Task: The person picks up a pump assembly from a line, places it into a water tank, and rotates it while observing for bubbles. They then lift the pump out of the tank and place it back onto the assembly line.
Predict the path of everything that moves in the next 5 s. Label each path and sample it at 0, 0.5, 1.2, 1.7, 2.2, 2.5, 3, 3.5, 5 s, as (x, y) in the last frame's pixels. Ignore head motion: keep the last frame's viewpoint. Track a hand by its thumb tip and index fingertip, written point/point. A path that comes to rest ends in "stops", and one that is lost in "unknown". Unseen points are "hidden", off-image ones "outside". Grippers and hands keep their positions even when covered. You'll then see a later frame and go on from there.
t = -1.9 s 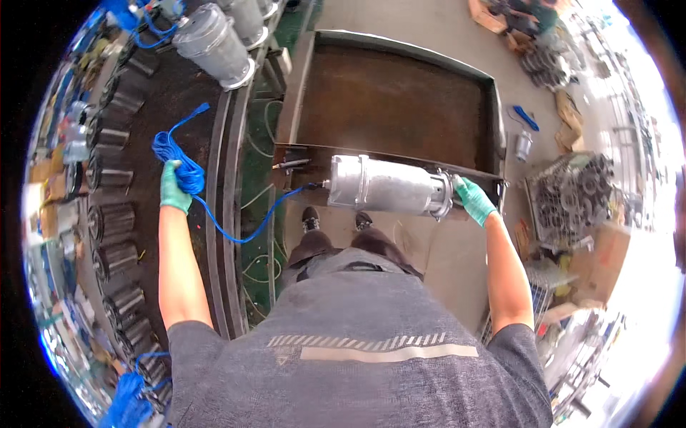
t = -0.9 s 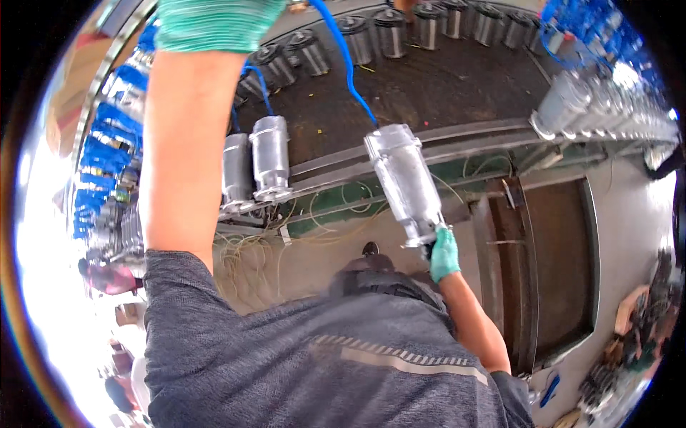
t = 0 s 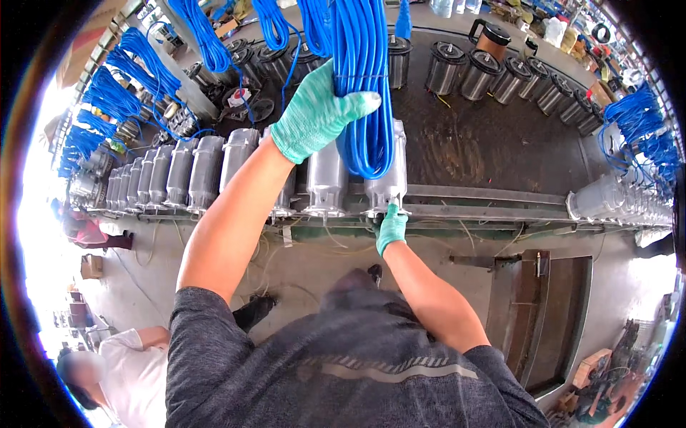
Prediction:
silver cylindrical pump: (388, 178) (385, 163) stops
coiled blue power cable: (361, 86) (368, 19) outside outside outside outside stops
left hand: (377, 102)/(371, 71) (370, 100)/(368, 71) (415, 12)/(410, 4) (403, 26)/(391, 17) (374, 16)/(355, 5) (372, 40)/(354, 24) (493, 213)/(496, 206) (531, 278)/(533, 278) (552, 275)/(542, 270)
right hand: (391, 197)/(385, 198) (425, 224)/(417, 227) (485, 335)/(475, 333) (479, 347)/(470, 345) (442, 363)/(439, 362) (431, 367)/(428, 365) (453, 374)/(450, 372) (474, 384)/(469, 384) (534, 380)/(524, 384)

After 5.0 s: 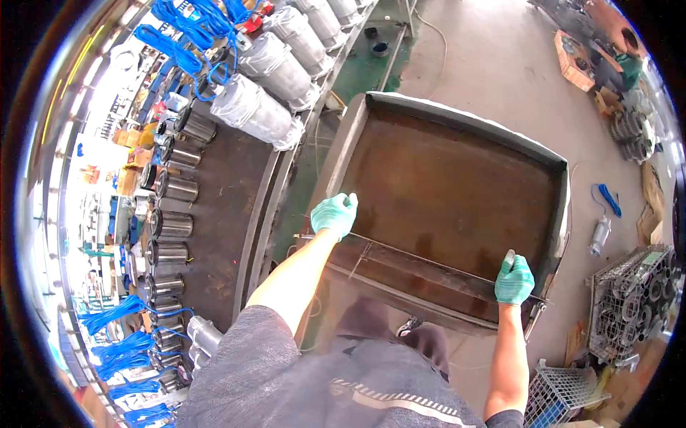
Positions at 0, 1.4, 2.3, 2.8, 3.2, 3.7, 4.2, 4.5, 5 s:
rectangular metal water tank: (442, 203) (459, 105) (445, 79) (453, 66) (445, 63) (435, 66) (431, 42) stops
silver cylindrical pump: (255, 112) (255, 112) (255, 112) (255, 112) (255, 112) (255, 112) (247, 106) (264, 86) (424, 97)
left hand: (353, 195)/(346, 206) (386, 93)/(374, 97) (393, 67)/(386, 77) (391, 67)/(384, 77) (395, 67)/(390, 76) (226, 75)/(222, 76) (216, 81)/(228, 96) (221, 55)/(238, 72) (350, 39)/(361, 52)
right hand: (512, 251)/(511, 266) (529, 113)/(533, 130) (531, 95)/(537, 107) (526, 96)/(530, 110) (526, 97)/(533, 107) (531, 112)/(529, 124) (483, 127)/(481, 144) (417, 109)/(421, 124) (475, 96)/(472, 106)

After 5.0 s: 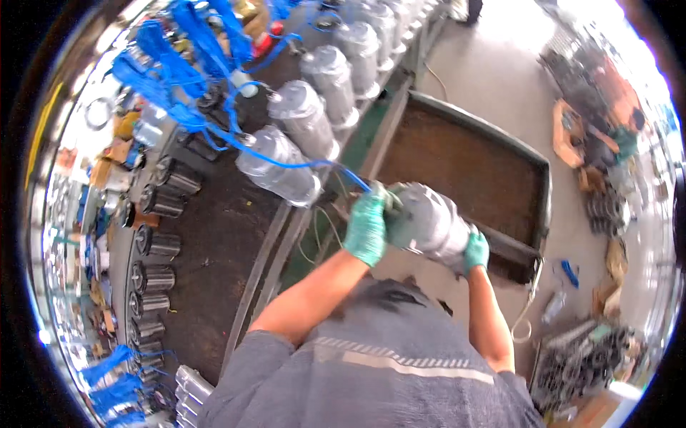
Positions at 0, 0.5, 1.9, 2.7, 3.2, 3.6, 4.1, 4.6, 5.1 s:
silver cylindrical pump: (427, 223) (433, 227) (447, 230) (426, 237) (438, 235) (435, 237) (432, 236) (430, 234) (426, 233)
coiled blue power cable: (155, 91) (155, 91) (151, 134) (246, 205) stops
left hand: (378, 183)/(387, 206) (381, 204)/(388, 206) (164, 156)/(166, 147) (372, 220)/(362, 213) (387, 208)/(377, 208) (383, 208)/(382, 202) (402, 224)/(397, 201) (394, 220)/(400, 195) (388, 218)/(397, 195)
right hand: (473, 225)/(466, 229) (480, 225)/(467, 229) (482, 222)/(470, 222) (478, 226)/(469, 231) (497, 230)/(494, 243) (491, 235)/(490, 248) (489, 232)/(486, 245) (522, 291)/(534, 291) (527, 286)/(528, 282)

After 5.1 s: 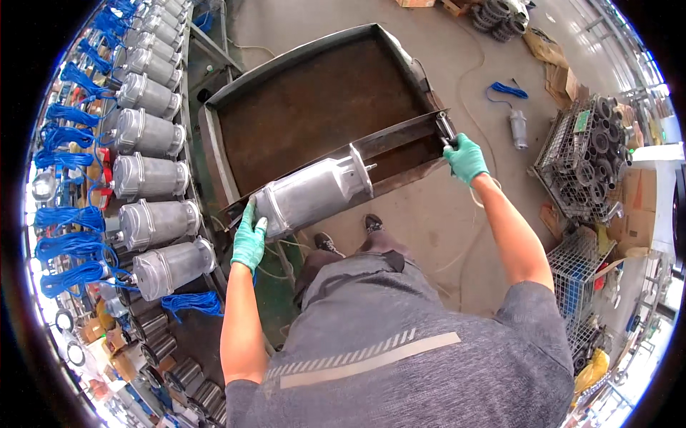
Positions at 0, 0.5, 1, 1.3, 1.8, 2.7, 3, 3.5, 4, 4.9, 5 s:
left hand: (264, 220)/(253, 196) (271, 215)/(259, 191) (272, 214)/(260, 189) (275, 214)/(263, 188) stops
right hand: (450, 150)/(449, 145) (379, 176)/(374, 166) (371, 183)/(362, 175) (378, 181)/(368, 172) (379, 177)/(380, 170) (373, 176)/(367, 155) (367, 177)/(354, 155) (364, 179)/(362, 165) (374, 184)/(360, 171) (367, 170)/(369, 166) (361, 168)/(364, 160)

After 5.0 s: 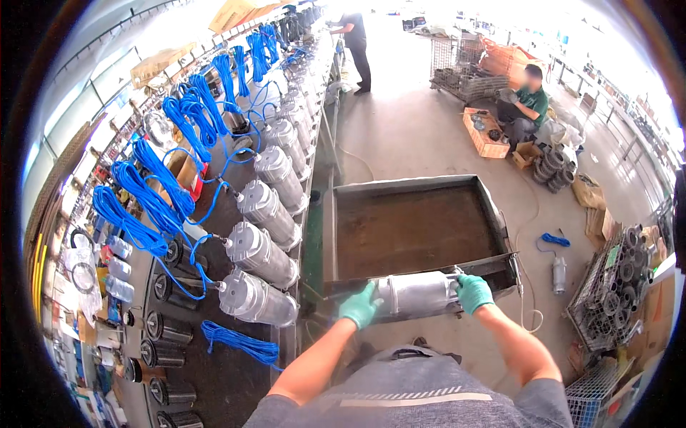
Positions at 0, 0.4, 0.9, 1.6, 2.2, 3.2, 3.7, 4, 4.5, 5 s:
left hand: (381, 301)/(372, 280) (380, 300)/(371, 280) (381, 301)/(370, 280) (372, 301)/(367, 278) (365, 304)/(362, 281) (373, 303)/(368, 280) stops
right hand: (456, 284)/(457, 279) (466, 286)/(455, 275) (454, 289)/(468, 282) (451, 289)/(460, 271) (505, 270)/(516, 268) (460, 289)/(463, 272) (459, 291)/(465, 286) (458, 292)/(465, 286) (462, 288)/(465, 283) (460, 291)/(466, 289)

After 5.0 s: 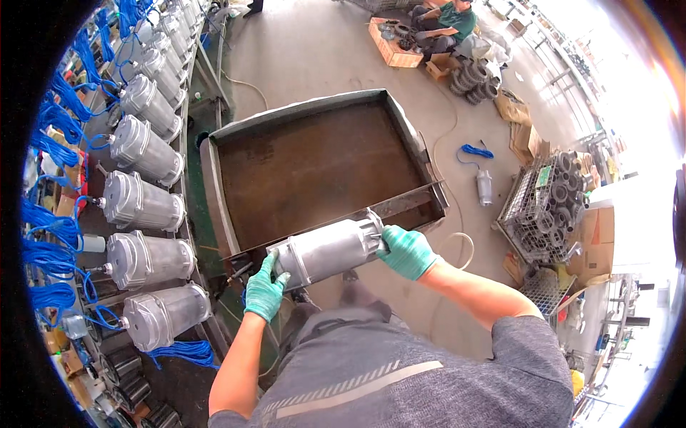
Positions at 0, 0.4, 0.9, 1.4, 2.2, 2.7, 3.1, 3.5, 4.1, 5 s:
slim metal hand tool: (240, 272) (240, 272) (240, 272) (240, 272) (240, 272) (240, 272) (245, 263) (248, 264) (268, 267) (271, 264)
left hand: (287, 276)/(273, 250) (287, 279)/(274, 253) (284, 274)/(271, 248) (285, 276)/(272, 249) (277, 273)/(265, 247) (286, 271)/(267, 250) (238, 269)/(231, 262) (247, 267)/(244, 267) (261, 261)/(267, 269) (274, 270)/(267, 254)
right hand: (381, 243)/(388, 240) (381, 245)/(388, 240) (382, 244)/(386, 237) (378, 246)/(383, 237) (440, 189)/(439, 189) (401, 239)/(395, 208) (372, 224)/(371, 211) (375, 222)/(373, 212) stops

